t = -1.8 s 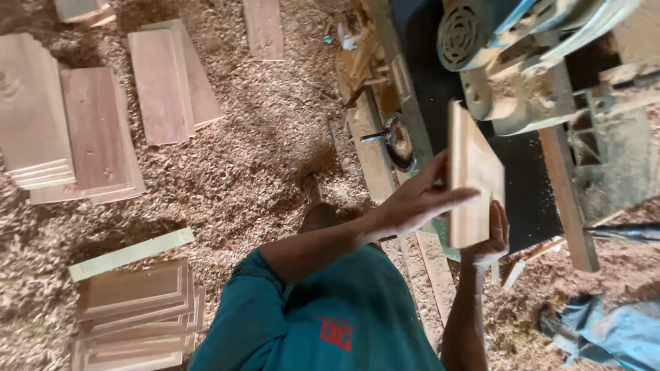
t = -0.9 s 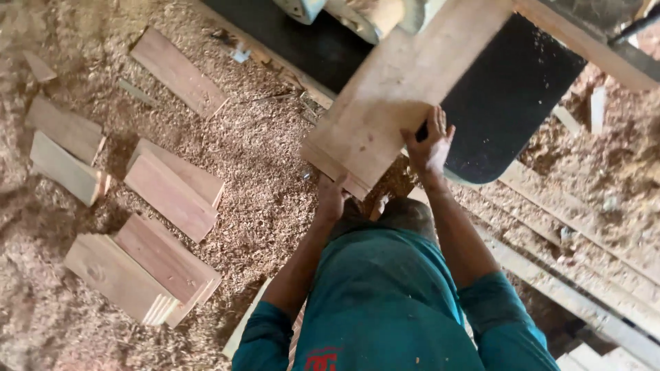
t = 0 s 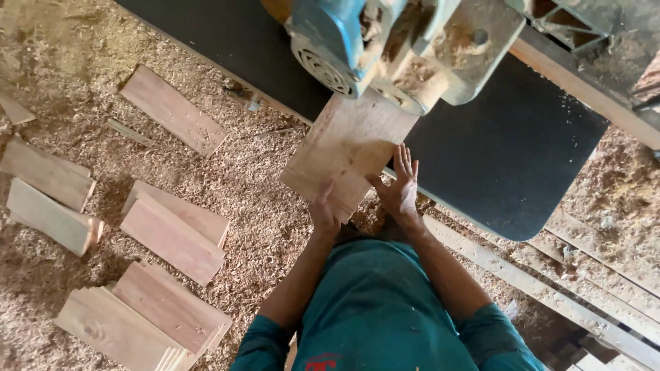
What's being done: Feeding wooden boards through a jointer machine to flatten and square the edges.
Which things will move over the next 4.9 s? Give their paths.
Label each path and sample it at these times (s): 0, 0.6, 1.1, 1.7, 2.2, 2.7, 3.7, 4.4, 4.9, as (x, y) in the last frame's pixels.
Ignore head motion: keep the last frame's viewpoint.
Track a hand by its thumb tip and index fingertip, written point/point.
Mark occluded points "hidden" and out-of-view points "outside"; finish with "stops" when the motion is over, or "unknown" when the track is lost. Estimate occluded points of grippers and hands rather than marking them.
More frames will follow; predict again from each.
light wooden panel with profiled edges: (376, 118) (323, 92) (294, 79) (255, 53) (227, 42) (240, 156) (457, 166) (423, 136) (377, 121)
left hand: (330, 176)/(325, 172) (292, 149)/(287, 150) (266, 129)/(263, 132) (213, 102)/(219, 107) (185, 86)/(205, 89) (233, 267)/(233, 259) (394, 246)/(387, 239) (374, 206)/(363, 202) (339, 179)/(330, 180)
right hand: (363, 177)/(396, 146) (329, 149)/(360, 118) (302, 127)/(333, 96) (312, 115)/(316, 95) (314, 108)/(316, 92) (283, 126)/(279, 135) (470, 215)/(497, 191) (423, 176)/(451, 149) (373, 175)/(409, 140)

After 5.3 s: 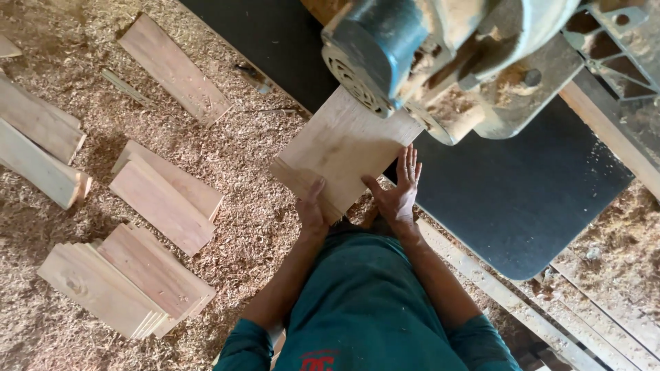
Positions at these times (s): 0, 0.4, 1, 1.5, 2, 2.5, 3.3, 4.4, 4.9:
light wooden panel with profiled edges: (366, 129) (338, 105) (315, 66) (322, 8) (310, 40) (441, 204) (572, 182) (523, 128) (499, 108)
left hand: (325, 177)/(316, 177) (299, 155)/(291, 154) (265, 119)/(268, 124) (206, 51)/(208, 51) (243, 131)/(238, 107) (420, 256)/(423, 228) (529, 199)/(550, 186) (479, 173)/(469, 133) (467, 193)/(477, 175)
right hand: (360, 179)/(404, 147) (338, 156)/(380, 123) (311, 123)/(350, 86) (305, 126)/(332, 86) (345, 139)/(352, 121) (501, 266)/(540, 270) (607, 262)/(623, 263) (538, 204)/(547, 204) (515, 179)/(522, 181)

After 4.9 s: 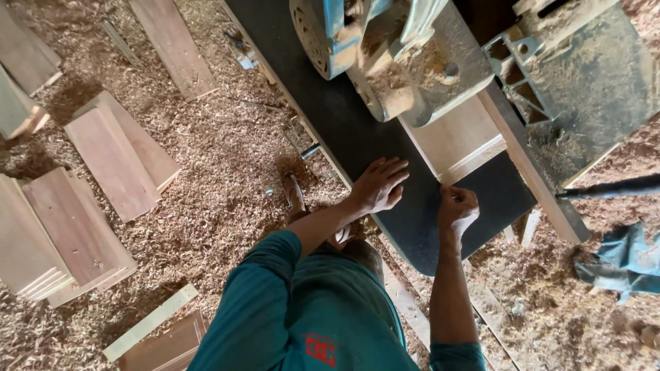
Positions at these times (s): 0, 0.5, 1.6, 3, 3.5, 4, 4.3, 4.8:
light wooden panel with profiled edges: (438, 115) (428, 96) outside outside outside outside outside outside
left hand: (401, 187)/(412, 171) (401, 189)/(410, 175) (279, 20)/(278, 3) outside outside outside outside outside
right hand: (445, 187)/(450, 189) (427, 158)/(428, 162) (393, 180)/(403, 182) (390, 172)/(403, 172) (393, 176)/(408, 178) (398, 174)/(410, 175) (396, 170)/(408, 171) (394, 178)/(411, 180)

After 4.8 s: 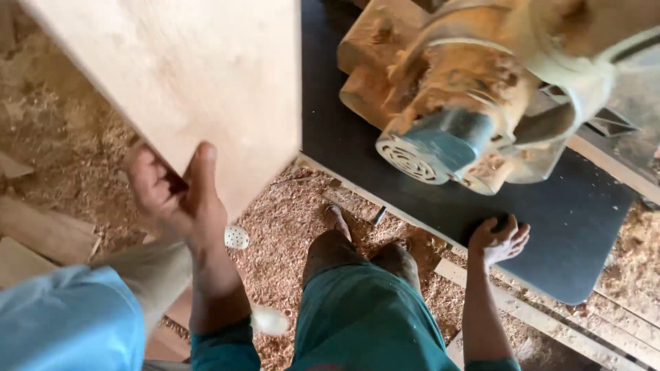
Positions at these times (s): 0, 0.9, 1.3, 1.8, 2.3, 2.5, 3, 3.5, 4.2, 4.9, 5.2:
light wooden panel with profiled edges: (201, 88) outside (635, 226) (615, 199) (577, 189) (568, 185) (541, 167) (541, 170) (453, 123) (346, 65) (346, 65)
left hand: (203, 147)/(166, 147) (563, 297)/(589, 300) (556, 241)/(577, 219) (524, 207)/(534, 188) (516, 215)/(504, 187) (503, 206)/(491, 178) (489, 197)/(473, 170) (470, 184)/(452, 166) (415, 190)/(402, 173) (333, 116)/(326, 100) (319, 84)/(317, 65)

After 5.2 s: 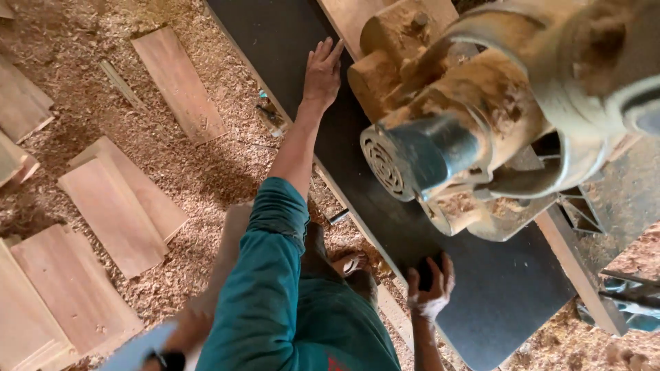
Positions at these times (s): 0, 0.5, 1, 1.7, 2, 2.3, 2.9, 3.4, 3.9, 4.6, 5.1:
light wooden panel with profiled edges: (371, 21) outside outside (250, 23) (296, 135) (326, 220) outside (565, 352) (545, 298) (514, 254) (505, 228)
left hand: (337, 60)/(343, 40) (354, 28)/(333, 2) (379, 11)/outside (213, 36)/(213, 39) (294, 140)/(310, 127) (381, 241)/(396, 228) outside/(510, 350) outside/(571, 359) (503, 300)/(524, 279) (472, 279)/(477, 252) (312, 301)/(307, 300)
right hand: (416, 268)/(433, 260) (441, 266)/(453, 267) (441, 267)/(453, 266) (446, 269)/(456, 270) (441, 268)/(449, 264) (431, 311)/(420, 299) outside outside (549, 364)/(551, 364) (518, 313)/(524, 319) (505, 283)/(516, 294)

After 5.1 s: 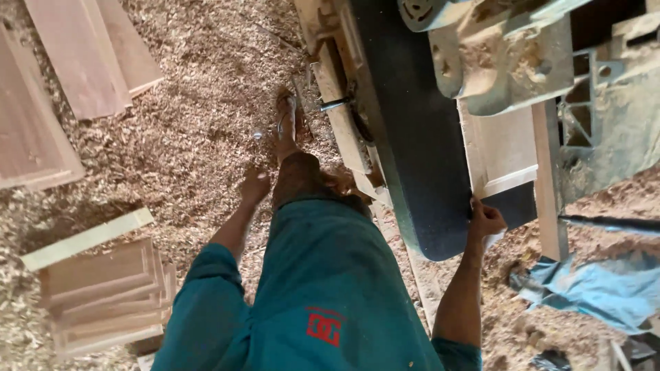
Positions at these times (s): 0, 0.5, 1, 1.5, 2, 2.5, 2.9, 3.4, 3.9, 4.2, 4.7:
light wooden panel with profiled edges: (495, 129) (490, 117) (466, 116) outside outside outside outside outside outside outside outside
left hand: (277, 176)/(271, 178) (269, 196)/(271, 195) (351, 44)/(343, 19) (365, 73)/(361, 76) outside outside outside outside outside outside outside/(164, 8)
right hand: (472, 196)/(478, 209) (462, 163)/(466, 177) (459, 128)/(460, 148) (439, 177)/(444, 177) (435, 166)/(446, 168) (397, 82)/(412, 82) (399, 73)/(414, 75) (401, 68)/(418, 76) (405, 64)/(419, 75) (399, 75)/(412, 80) (334, 53)/(338, 44)

